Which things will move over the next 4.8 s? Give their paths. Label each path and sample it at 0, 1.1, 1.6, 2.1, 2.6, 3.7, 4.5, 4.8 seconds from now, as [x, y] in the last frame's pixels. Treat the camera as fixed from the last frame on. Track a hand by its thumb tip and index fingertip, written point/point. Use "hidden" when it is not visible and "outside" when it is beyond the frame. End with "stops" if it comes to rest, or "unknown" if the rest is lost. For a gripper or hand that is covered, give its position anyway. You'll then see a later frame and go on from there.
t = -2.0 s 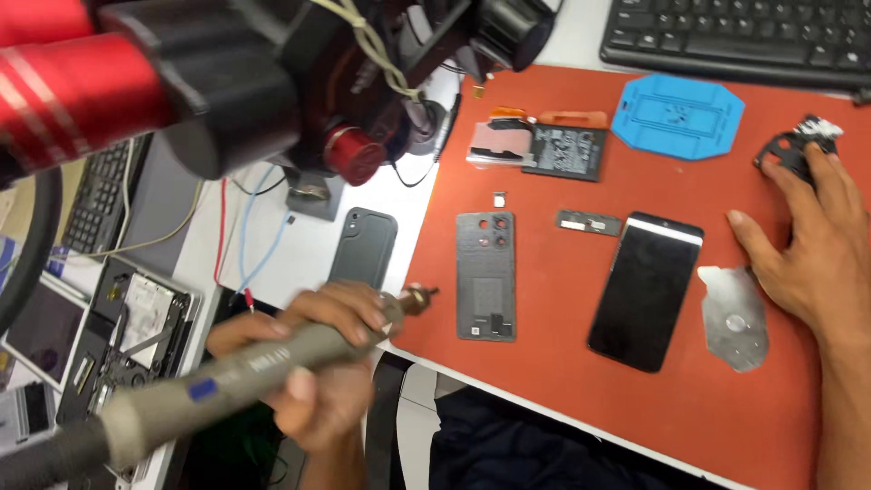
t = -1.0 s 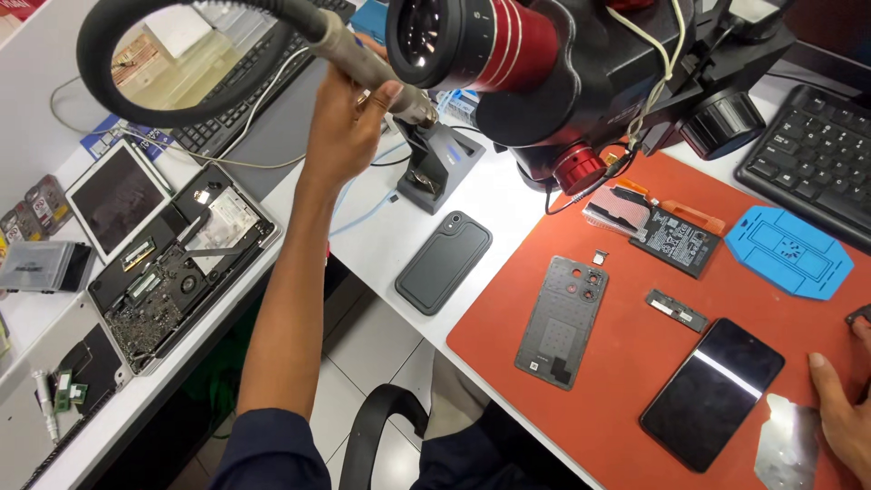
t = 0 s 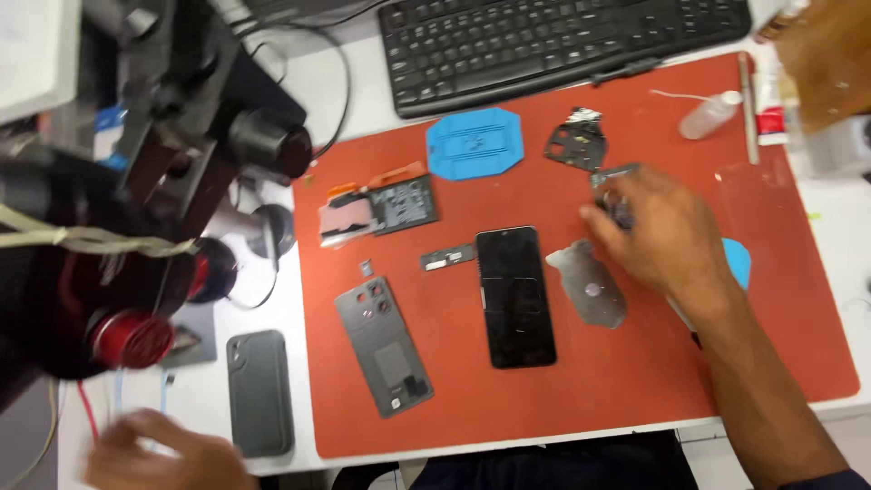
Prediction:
black smartphone: [516, 297] [509, 274] [523, 274] [509, 267] [507, 261] [499, 269] stops
thin metal pry sheet: [588, 284] [601, 264] [590, 261] [602, 269] [590, 275] [573, 265] [576, 244] [569, 243]
left hand: [148, 396]/[139, 408] [544, 284]/[474, 266] [541, 289]/[521, 260] [535, 281]/[516, 252] [535, 273]/[511, 244] [521, 270]/[505, 255] stops
right hand: [591, 212]/[602, 196] [594, 271]/[596, 284] [589, 264]/[572, 253] [588, 271]/[583, 261] [575, 276]/[576, 274] [561, 272]/[563, 279] [550, 255]/[557, 251] [542, 255]/[557, 259]

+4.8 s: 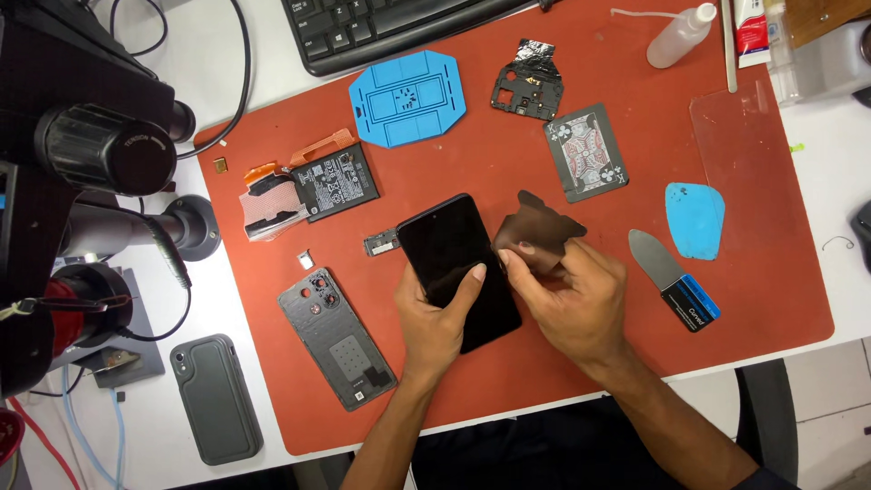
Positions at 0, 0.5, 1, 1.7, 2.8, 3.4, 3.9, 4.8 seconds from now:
black smartphone: [459, 274] [455, 279] [453, 284] [443, 278] stops
thin metal pry sheet: [538, 234] [512, 237] [523, 287] [522, 299] [463, 233] [535, 239] [512, 240] [457, 216]
left hand: [481, 270]/[464, 256] [478, 268]/[461, 259] [469, 270]/[456, 272] [458, 263]/[446, 268] [451, 268]/[444, 267] [457, 266]/[449, 270] [455, 267]/[448, 272] [459, 276]/[449, 283]
right hand: [506, 253]/[525, 256] [490, 246]/[506, 256] [499, 279]/[510, 295] [492, 286]/[503, 304] [451, 220]/[459, 231] [489, 246]/[494, 252] [479, 251]/[498, 276] [441, 206]/[447, 218]

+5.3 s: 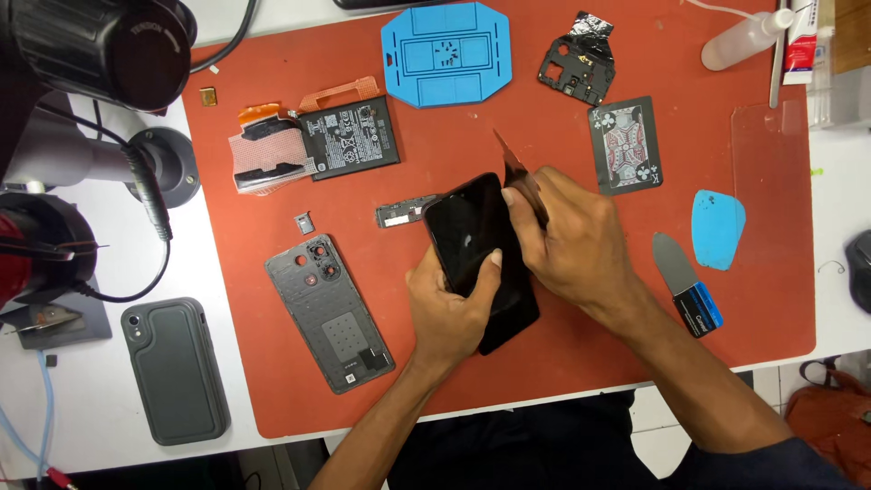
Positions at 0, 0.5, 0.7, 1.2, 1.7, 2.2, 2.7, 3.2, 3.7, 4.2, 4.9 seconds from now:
black smartphone: [482, 263] [474, 258] [470, 257] [467, 264] [465, 268] [463, 270] [459, 275] stops
thin metal pry sheet: [520, 178] [518, 166] [527, 172] [533, 180] [502, 184] [489, 163] [499, 161] [479, 169] [494, 192] [522, 273] [494, 242]
left hand: [494, 252]/[484, 266] [487, 236]/[437, 190] [479, 228]/[443, 187] [482, 235]/[418, 180] [478, 236]/[423, 192] [475, 242]/[424, 198] [466, 242]/[418, 202] [467, 244]/[416, 200] [466, 246]/[418, 207] [458, 243]/[414, 206] [454, 240]/[411, 202]
right hand: [506, 188]/[521, 213] [496, 189]/[514, 214] [496, 191]/[516, 218] [499, 199]/[531, 241] [492, 196]/[509, 232] [484, 180]/[500, 212] [481, 193]/[512, 228] [476, 186]/[501, 219] [482, 204]/[513, 242] [508, 281]/[544, 322] [502, 254]/[526, 287]

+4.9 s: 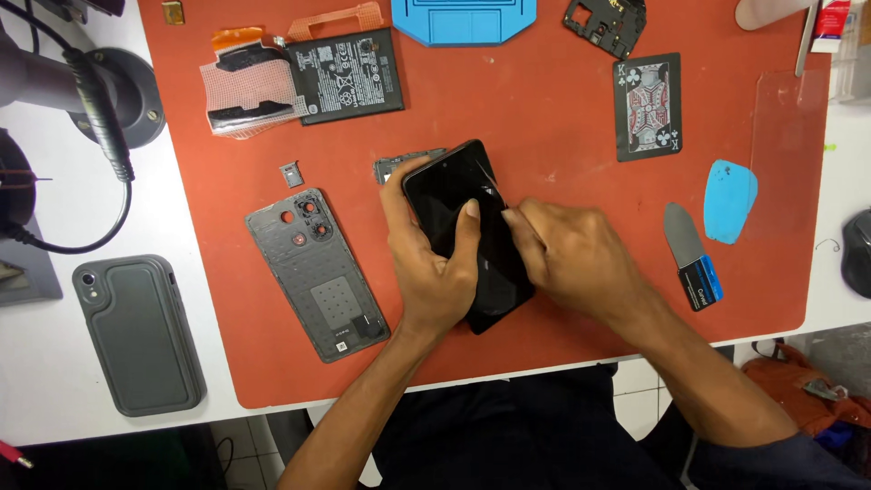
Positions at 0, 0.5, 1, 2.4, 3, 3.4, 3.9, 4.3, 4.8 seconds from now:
black smartphone: [470, 235] [465, 234] [469, 233] [472, 232] [476, 237] [472, 237] [473, 238] [493, 251] [481, 242]
thin metal pry sheet: [505, 203] [524, 243] [544, 289] [563, 274] [544, 254] [551, 280] [526, 178] [502, 76] [649, 187]
left hand: [468, 196]/[422, 150] [461, 197]/[418, 151] [460, 193]/[418, 149] [458, 193]/[416, 148] [467, 197]/[429, 148] [462, 196]/[428, 148] [464, 200]/[428, 149] [492, 217]/[465, 170] [472, 209]/[443, 162]
right hand: [514, 216]/[537, 253] [516, 237]/[545, 275] [534, 280]/[563, 317] [537, 273]/[566, 308] [525, 250]/[545, 279] [530, 280]/[551, 300] [506, 193]/[537, 233] [499, 115]/[535, 152] [576, 202]/[584, 231]

